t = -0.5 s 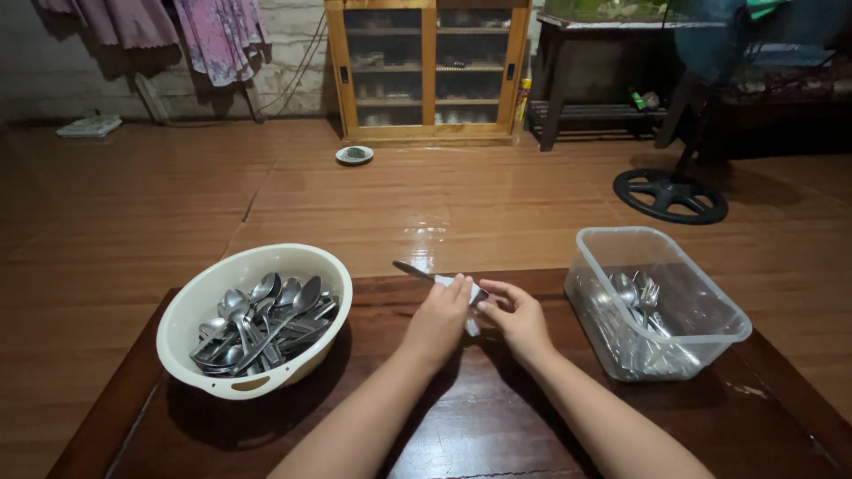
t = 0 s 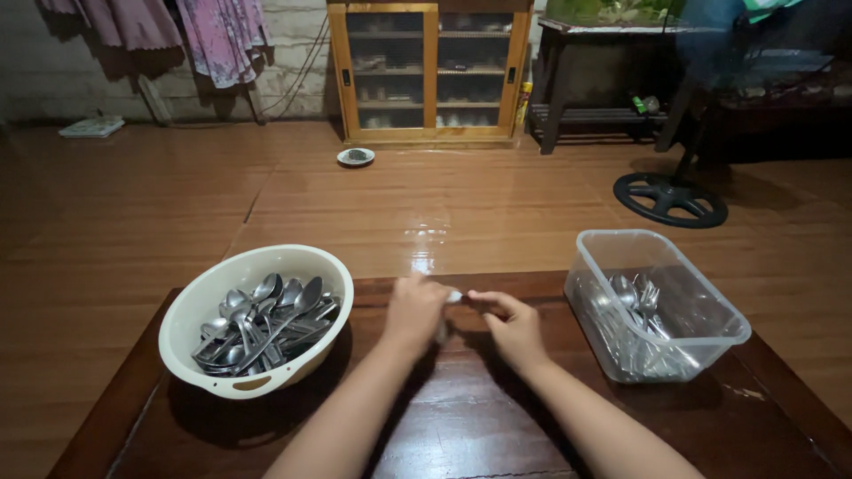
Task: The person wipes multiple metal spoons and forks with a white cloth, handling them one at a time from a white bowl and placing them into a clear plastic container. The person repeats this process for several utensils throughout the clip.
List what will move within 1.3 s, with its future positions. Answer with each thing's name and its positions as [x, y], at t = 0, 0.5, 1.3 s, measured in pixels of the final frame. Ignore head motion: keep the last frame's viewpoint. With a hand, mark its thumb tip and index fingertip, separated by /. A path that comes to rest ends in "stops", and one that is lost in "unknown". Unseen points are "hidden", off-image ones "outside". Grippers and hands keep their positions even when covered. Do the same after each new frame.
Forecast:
metal spoon: [462, 295] [478, 291] [571, 245]
white cloth: [451, 301] [447, 319] [453, 301]
right hand: [482, 318]/[470, 295] [511, 292]/[505, 293] [571, 268]/[568, 259]

